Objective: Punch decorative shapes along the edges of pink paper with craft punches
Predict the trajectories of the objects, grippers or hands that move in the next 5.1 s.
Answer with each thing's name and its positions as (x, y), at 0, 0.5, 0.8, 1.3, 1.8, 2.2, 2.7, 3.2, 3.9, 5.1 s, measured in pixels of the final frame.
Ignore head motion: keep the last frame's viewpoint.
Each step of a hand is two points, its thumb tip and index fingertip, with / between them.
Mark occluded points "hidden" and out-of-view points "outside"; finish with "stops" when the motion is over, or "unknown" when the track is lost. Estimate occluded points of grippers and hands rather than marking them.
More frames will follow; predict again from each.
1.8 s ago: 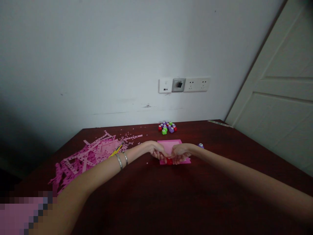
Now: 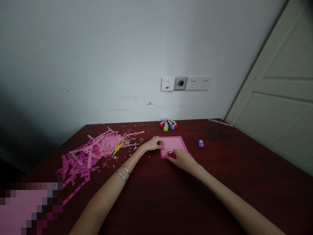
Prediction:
left hand: (164, 149)/(163, 146) (165, 149)/(164, 146) (165, 149)/(163, 146) (165, 149)/(164, 146) (165, 149)/(164, 146) (165, 145)/(164, 145) (164, 148)/(164, 146) (165, 145)/(164, 149) (162, 150)/(163, 155) (173, 152)/(165, 154)
right hand: (168, 157)/(174, 158) (169, 156)/(174, 158) (169, 157)/(174, 158) (170, 157)/(175, 159) (168, 157)/(174, 158) (173, 161)/(176, 157) (172, 159)/(173, 155) (172, 150)/(179, 158) (172, 158)/(174, 155) unknown

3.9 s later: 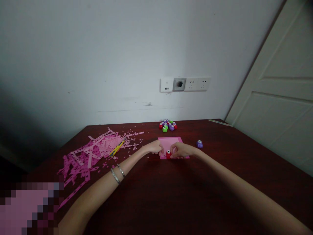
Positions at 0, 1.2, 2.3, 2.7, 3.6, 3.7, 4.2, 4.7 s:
light pink paper sheet: (171, 146) (171, 146) (171, 146) (171, 146) (171, 146) (171, 146) (171, 143) (171, 139)
left hand: (161, 150)/(162, 155) (172, 152)/(164, 155) (169, 154)/(163, 155) (165, 151)/(164, 148) (166, 153)/(164, 148) (166, 152)/(164, 148) (165, 139)/(162, 148) (166, 144)/(164, 144)

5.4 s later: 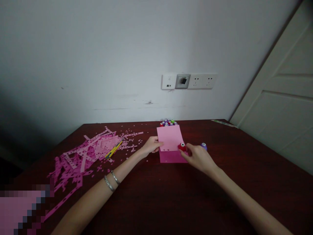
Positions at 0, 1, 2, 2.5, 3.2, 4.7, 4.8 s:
red craft punch: (182, 148) (214, 146) stops
red craft punch: (161, 125) (161, 125) (161, 125) (161, 125) (162, 125) (169, 153) (170, 153)
light pink paper sheet: (170, 138) (173, 151) stops
left hand: (165, 144)/(164, 143) (165, 156)/(163, 142) (158, 143)/(158, 142) (156, 130)/(156, 128) (163, 129)/(161, 128) (167, 154)/(167, 148) (168, 154)/(168, 149)
right hand: (182, 151)/(187, 154) (211, 147)/(217, 154) (188, 151)/(192, 156) (186, 152)/(189, 158) (187, 152)/(190, 157) (178, 148)/(180, 155) (172, 151)/(175, 155)

